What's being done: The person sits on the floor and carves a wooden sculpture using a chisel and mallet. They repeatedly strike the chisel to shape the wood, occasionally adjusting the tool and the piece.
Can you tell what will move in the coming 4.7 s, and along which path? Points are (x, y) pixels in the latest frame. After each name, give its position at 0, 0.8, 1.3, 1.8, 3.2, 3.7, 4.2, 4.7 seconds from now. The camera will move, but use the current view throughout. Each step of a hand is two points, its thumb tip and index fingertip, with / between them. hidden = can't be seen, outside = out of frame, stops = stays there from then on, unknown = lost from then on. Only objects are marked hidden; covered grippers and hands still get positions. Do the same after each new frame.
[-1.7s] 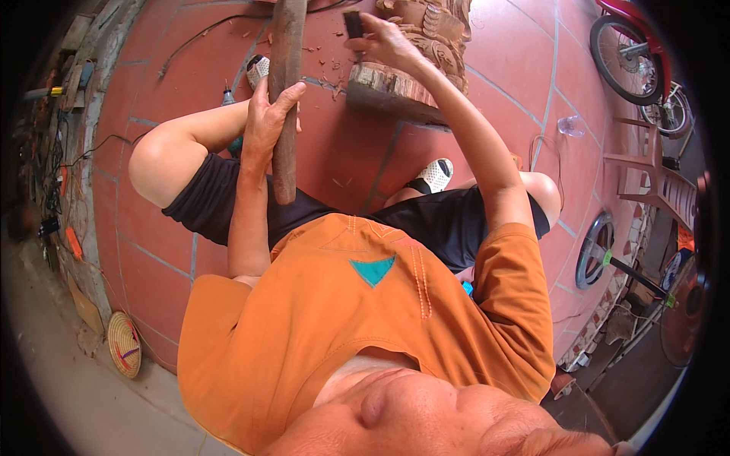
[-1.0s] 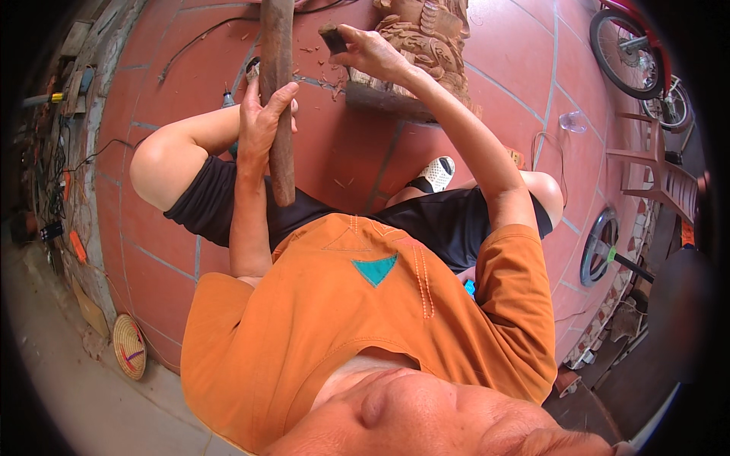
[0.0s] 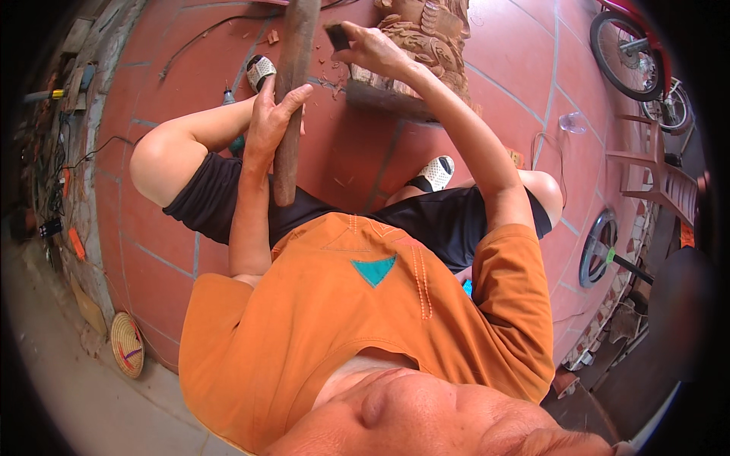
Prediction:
long wooden mallet: (291, 85) (288, 85) (289, 85) (293, 82) (370, 56) (364, 6) (381, 27) (387, 46)
dark-handled chisel: (340, 40) (388, 44) (391, 54) (397, 63) (391, 81) (401, 73) (394, 68) (388, 76)
left hand: (307, 86)/(300, 80) (306, 82)/(297, 71) (307, 83)/(297, 72) (312, 82)/(303, 71) (372, 69)/(398, 38) (367, 29)/outside (379, 49)/(416, 12) (373, 64)/(420, 29)
right hand: (335, 56)/(338, 35) (366, 56)/(372, 44) (368, 64)/(375, 54) (374, 65)/(381, 58) (375, 72)/(378, 63) (384, 69)/(392, 62) (374, 69)/(385, 60) (368, 68)/(374, 62)

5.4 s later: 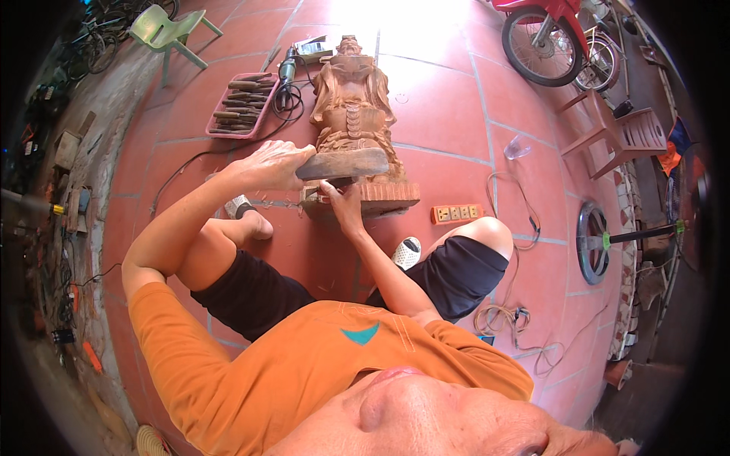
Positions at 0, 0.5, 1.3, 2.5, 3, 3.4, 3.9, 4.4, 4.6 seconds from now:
long wooden mallet: (306, 168) (296, 167) (289, 151) (311, 150) (313, 143) (313, 153) (299, 154) (302, 149) (308, 150)
left hand: (297, 184)/(308, 155) (287, 178)/(297, 154) (284, 165)/(301, 130) (317, 169)/(341, 120) (322, 161)/(346, 109) (323, 165)/(351, 123) (299, 167)/(333, 124) (313, 163)/(336, 113) (321, 166)/(342, 111)
right hand: (322, 182)/(324, 180) (328, 180)/(330, 178) (332, 182)/(336, 177) (322, 173)/(326, 169) (322, 173)/(326, 166) (323, 172)/(326, 168) (328, 171)/(332, 165) (328, 177)/(333, 171) (328, 177)/(332, 172)

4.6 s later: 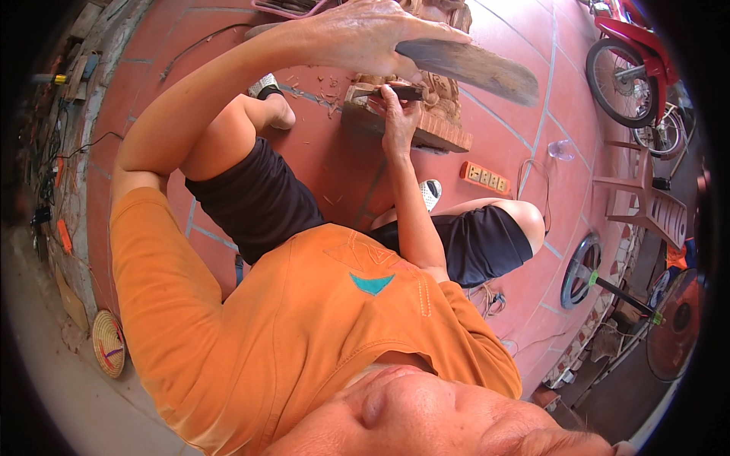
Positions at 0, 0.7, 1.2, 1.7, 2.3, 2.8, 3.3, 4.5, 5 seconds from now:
long wooden mallet: (401, 49) (371, 68) (371, 65) (376, 41) (388, 58) (370, 45) (306, 24) (338, 33) (278, 73)
left hand: (412, 72)/(460, 30) (382, 89)/(426, 63) (374, 82)/(417, 60) (385, 65)/(433, 25) (399, 83)/(445, 47) (375, 66)/(418, 29) (355, 33)/outside (354, 64)/(385, 9) (294, 71)/(294, 34)

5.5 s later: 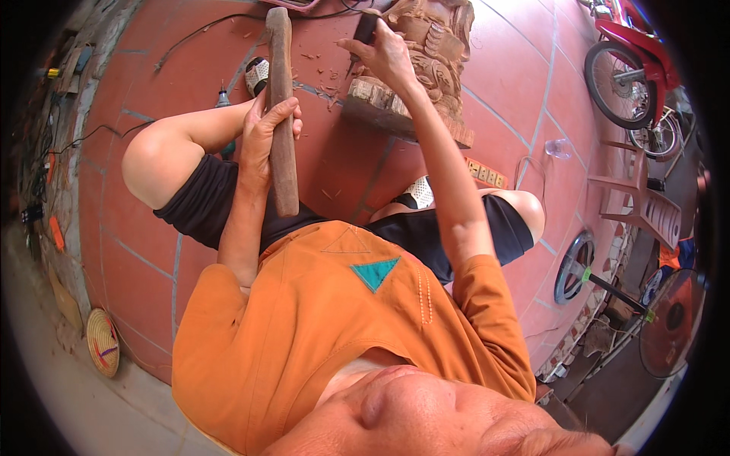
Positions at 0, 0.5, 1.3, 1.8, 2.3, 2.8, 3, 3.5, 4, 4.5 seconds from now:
long wooden mallet: (282, 112) (280, 111) (283, 109) (274, 100) (268, 88) (272, 98) (268, 103) (284, 95) (287, 97) (291, 107)
dark-handled chisel: (364, 32) (341, 44) (327, 47) (322, 51) (320, 53) (346, 46) (369, 34) (339, 49) (331, 53) (335, 54)
left hand: (295, 100)/(289, 84) (296, 104)/(285, 83) (299, 106)/(284, 81) (296, 98)/(270, 69) (291, 90)/(269, 58) (293, 95)/(273, 67) (288, 95)/(269, 69) (307, 105)/(279, 66) (307, 104)/(279, 66) (304, 102)/(287, 72)
right hand: (342, 45)/(365, 34) (330, 61)/(342, 36) (321, 67)/(326, 39) (318, 72)/(322, 41) (318, 75)/(321, 45) (341, 63)/(346, 35) (357, 52)/(364, 29) (331, 69)/(340, 43) stops

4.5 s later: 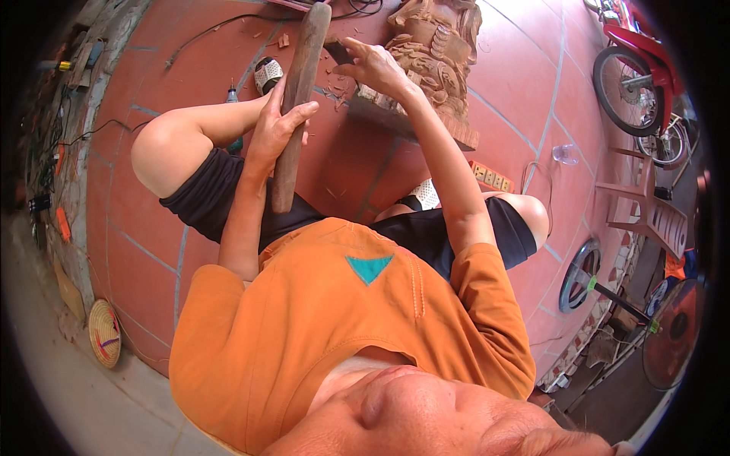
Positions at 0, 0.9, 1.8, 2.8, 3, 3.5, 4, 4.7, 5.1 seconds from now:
long wooden mallet: (295, 105) (281, 93) (283, 88) (294, 107) (263, 85) (253, 85) (275, 104) (274, 97) (276, 91)
dark-handled chisel: (340, 54) (345, 55) (343, 58) (339, 59) (330, 62) (327, 63) (355, 48) (341, 57) (339, 57)
left hand: (307, 100)/(293, 71) (301, 99)/(276, 66) (306, 99)/(273, 61) (309, 103)/(289, 71) (285, 88)/(267, 60) (284, 89)/(255, 58) (292, 96)/(289, 90) (297, 106)/(288, 93) (302, 101)/(289, 86)
right hand: (333, 70)/(340, 45) (335, 78)/(347, 43) (334, 80)/(346, 45) (328, 82)/(338, 46) (325, 85)/(333, 49) (323, 84)/(330, 54) (342, 68)/(347, 47) (332, 80)/(345, 44) (331, 79)/(341, 44)

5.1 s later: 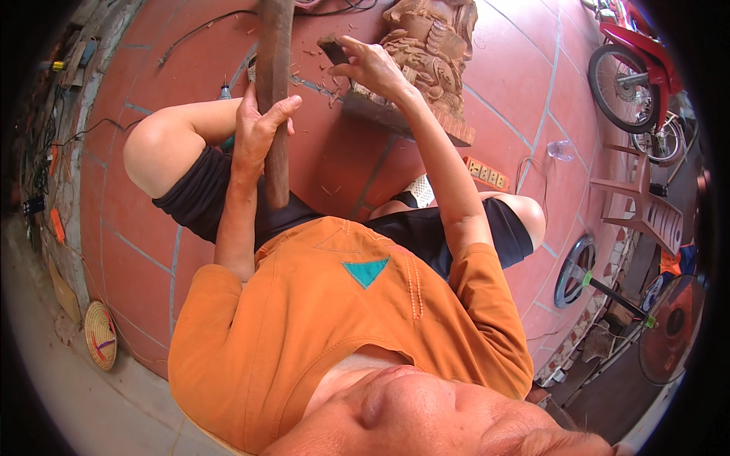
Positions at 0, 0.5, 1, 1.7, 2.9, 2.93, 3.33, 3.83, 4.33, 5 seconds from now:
long wooden mallet: (271, 87) (260, 80) (281, 100) (283, 98) (278, 88) (272, 83) (275, 12) (348, 5) (381, 23) (368, 27)
dark-handled chisel: (335, 52) (327, 57) (362, 41) (351, 44) (345, 54) (350, 53) (387, 47) (396, 65) (401, 68) (394, 68)
left hand: (297, 96)/(284, 81) (283, 88)/(275, 79) (303, 102)/(294, 97) (306, 100)/(297, 95) (303, 96)/(299, 89) (297, 88)/(292, 81) (329, 13)/outside (358, 30)/outside (389, 50)/(400, 17) (369, 48)/(386, 18)
right hand: (327, 75)/(337, 40) (323, 79)/(330, 45) (347, 59)/(353, 41) (342, 60)/(349, 41) (339, 67)/(347, 44) (341, 66)/(350, 43) (370, 59)/(379, 48) (381, 68)/(390, 60) (380, 68)/(390, 61) (374, 69)/(385, 62)

